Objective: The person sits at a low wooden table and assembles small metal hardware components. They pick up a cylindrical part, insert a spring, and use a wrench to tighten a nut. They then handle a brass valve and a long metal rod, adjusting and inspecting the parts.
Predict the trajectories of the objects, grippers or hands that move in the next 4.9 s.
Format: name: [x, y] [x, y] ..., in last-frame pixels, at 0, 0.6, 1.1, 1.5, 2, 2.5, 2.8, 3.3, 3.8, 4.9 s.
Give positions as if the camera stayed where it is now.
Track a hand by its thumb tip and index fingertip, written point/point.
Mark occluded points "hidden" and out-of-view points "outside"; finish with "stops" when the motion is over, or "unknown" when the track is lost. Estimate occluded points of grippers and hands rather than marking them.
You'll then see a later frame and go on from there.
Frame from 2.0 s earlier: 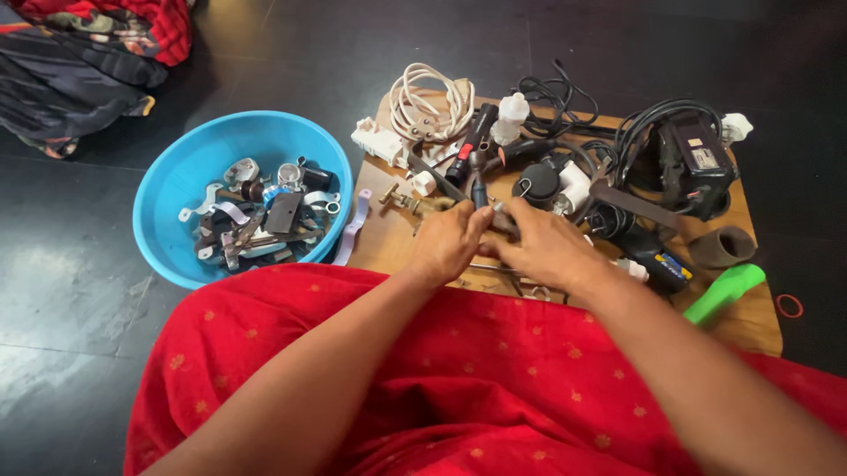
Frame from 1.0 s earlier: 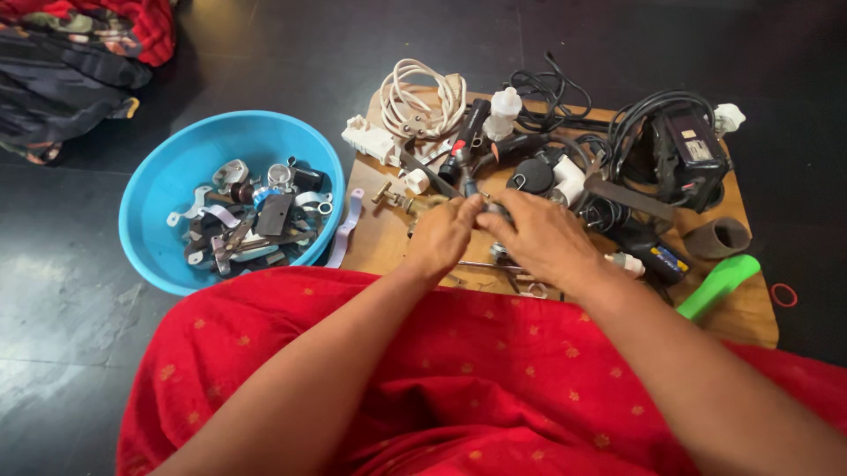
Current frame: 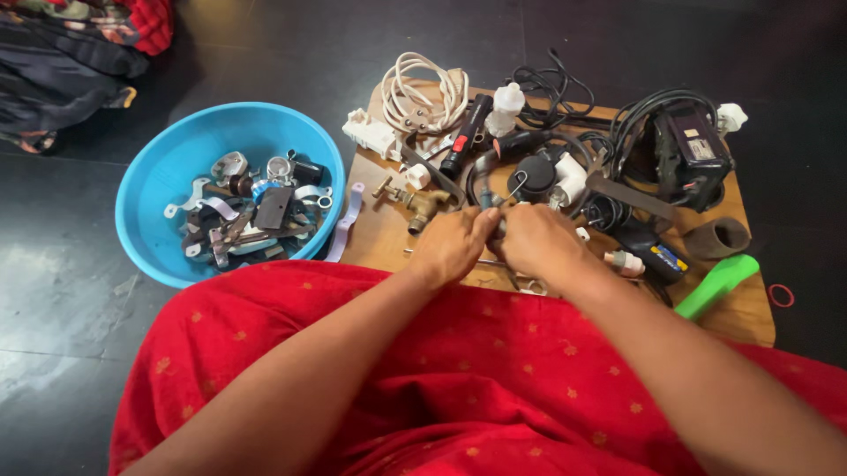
Y-shaped socket wrench: [486, 208] [462, 201] [487, 207] [462, 205] [494, 212] [470, 210] [489, 214] [468, 210] [494, 214] [486, 205]
tubular steel box spanner: [506, 226] [492, 202] [507, 223] [492, 206] [510, 233] [496, 214] [511, 236] [499, 211] [514, 234] [512, 219]
left hand: [493, 207]/[482, 227] [461, 189]/[465, 220] [490, 213]/[480, 231] [463, 195]/[473, 225] [499, 219]/[485, 234] [472, 200]/[481, 232] [494, 216]/[484, 233] [471, 199]/[480, 231] [499, 222]/[496, 239] [487, 206]/[488, 238]
right hand: [493, 238]/[505, 231] [485, 216]/[492, 194] [485, 252]/[503, 259] [498, 214]/[493, 194] [491, 253]/[511, 263] [501, 220]/[501, 207] [494, 264]/[509, 263] [501, 229]/[506, 207] [490, 261]/[506, 265] [491, 234]/[509, 211]

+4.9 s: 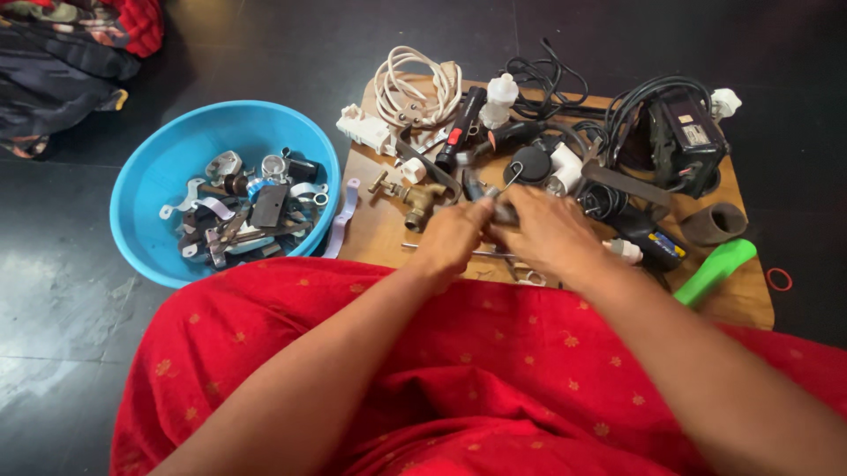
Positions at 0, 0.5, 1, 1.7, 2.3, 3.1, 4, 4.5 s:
Y-shaped socket wrench: [482, 200] [490, 203] [460, 199] [491, 207] [481, 200] [461, 197] [484, 196] [469, 193]
tubular steel box spanner: [508, 213] [510, 219] [489, 201] [510, 225] [505, 221] [489, 202] [506, 214] [501, 203]
left hand: [483, 200]/[484, 232] [495, 207]/[481, 220] [462, 190]/[471, 221] [500, 208]/[488, 224] [487, 203]/[480, 220] [466, 192]/[469, 223] [491, 198]/[482, 226] [477, 189]/[479, 224]
right hand: [487, 229]/[505, 205] [495, 239]/[510, 240] [490, 214]/[490, 193] [491, 247]/[503, 235] [484, 233]/[495, 228] [491, 214]/[493, 194] [495, 226]/[506, 199] [495, 223]/[512, 196]

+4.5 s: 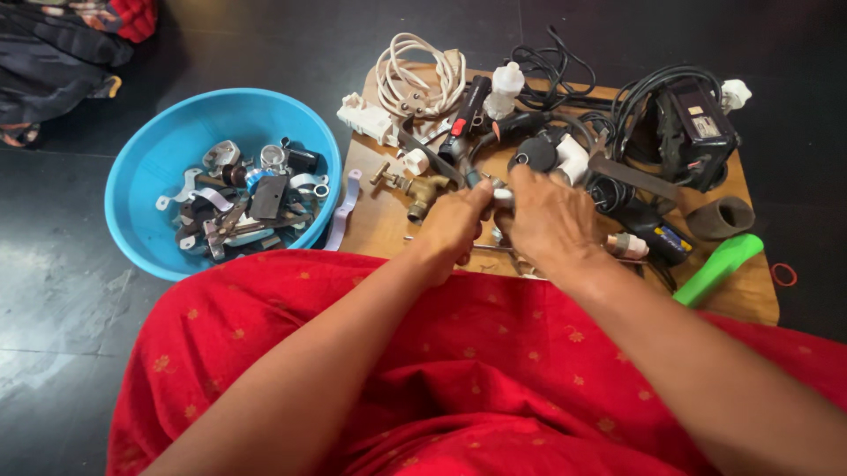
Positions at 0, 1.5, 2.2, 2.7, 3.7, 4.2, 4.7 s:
Y-shaped socket wrench: [476, 185] [511, 206] [494, 193] [491, 191] [474, 187] [504, 207] [482, 190]
tubular steel box spanner: [510, 196] [528, 230] [515, 210] [515, 209] [505, 193] [521, 226] [512, 205]
left hand: [485, 181]/[486, 217] [513, 218]/[503, 219] [502, 198]/[504, 209] [501, 192]/[496, 215] [478, 181]/[482, 208] [511, 212]/[499, 228] [491, 189]/[488, 219]
right hand: [503, 215]/[521, 189] [505, 256]/[516, 260] [501, 229]/[518, 227] [503, 225]/[514, 197] [505, 209]/[510, 184] [496, 247]/[512, 250] [500, 219]/[516, 194]

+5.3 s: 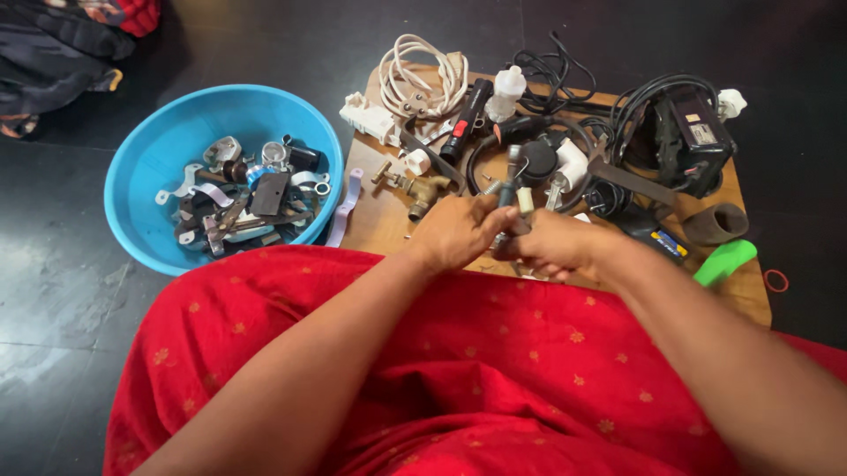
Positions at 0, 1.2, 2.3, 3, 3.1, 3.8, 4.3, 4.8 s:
Y-shaped socket wrench: [504, 204] [508, 217] [489, 210] [503, 218] [495, 210] [399, 163] [343, 168] [286, 177]
tubular steel box spanner: [520, 225] [522, 236] [514, 217] [514, 226] [511, 202] [603, 128] [532, 183] [546, 177]
left hand: [511, 210]/[501, 219] [512, 224]/[495, 234] [499, 197]/[492, 217] [496, 218]/[474, 227] [494, 194]/[488, 203] [382, 127]/[414, 141] [365, 155]/[346, 129] [358, 143]/[362, 145]
right hand: [499, 254]/[518, 259] [495, 263]/[495, 266] [501, 238]/[498, 221] [492, 252]/[488, 255] [501, 216]/[498, 204] [609, 125]/[602, 135] [514, 168]/[516, 181] [536, 167]/[533, 169]

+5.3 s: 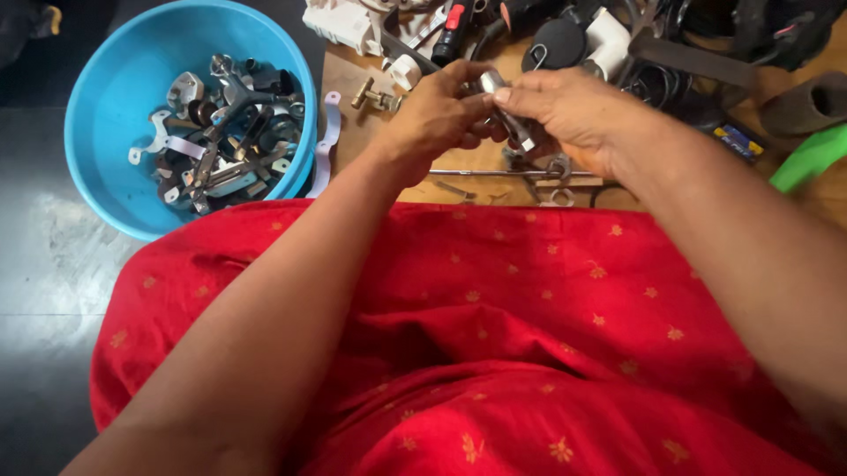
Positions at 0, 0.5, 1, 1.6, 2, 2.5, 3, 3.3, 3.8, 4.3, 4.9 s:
tubular steel box spanner: [510, 110] [496, 131] [540, 89] [580, 45] [567, 36] [521, 88] [522, 94] [491, 124] [504, 128] [501, 115] [555, 87]
bent dark metal bracket: [421, 61] [421, 61] [431, 79] outside outside [439, 64] [379, 23] [414, 30] [473, 44] [396, 48] [203, 102]
left hand: [495, 96]/[488, 77] [485, 103]/[484, 109] [461, 129]/[450, 127] [388, 12]/[399, 17] outside [452, 80]/[445, 73] [404, 27]/[416, 28] [433, 23]/[436, 17] [485, 51]/[495, 54] [399, 42]/[412, 56] [235, 62]/[224, 79]
right hand: [499, 95]/[488, 100] [485, 142]/[478, 121] [537, 97]/[532, 86] outside/[547, 38] [533, 28]/[527, 42] [489, 101]/[485, 98] [499, 116]/[505, 75] [510, 124]/[512, 114] [475, 120]/[489, 143] [473, 136]/[494, 123] [539, 81]/[538, 71]

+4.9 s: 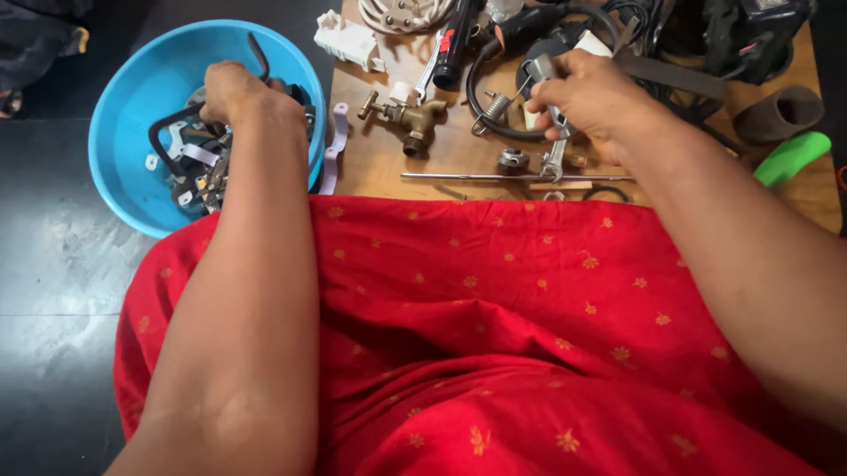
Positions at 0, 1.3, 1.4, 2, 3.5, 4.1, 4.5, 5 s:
tubular steel box spanner: [551, 95] hidden hidden hidden [515, 73] [547, 64] [535, 80] hidden
bent dark metal bracket: [203, 106] [210, 90] stops
black knob with cream end: hidden hidden hidden [548, 76] [447, 83] [411, 46] [405, 51] [301, 45]
left hand: [234, 66]/[223, 83] [486, 75]/[488, 57] [487, 76]/[489, 59] [501, 104]/[500, 53] [466, 97]/[471, 79] [382, 15]/[412, 13] [385, 29]/[409, 24] [268, 3]/[282, 10]
right hand: [535, 89]/[533, 79] [545, 45]/[583, 23] [545, 47]/[582, 28] [561, 80]/[554, 78] [517, 90]/[510, 53] [540, 53]/[524, 28] [528, 70]/[515, 39] [529, 108]/[550, 111]

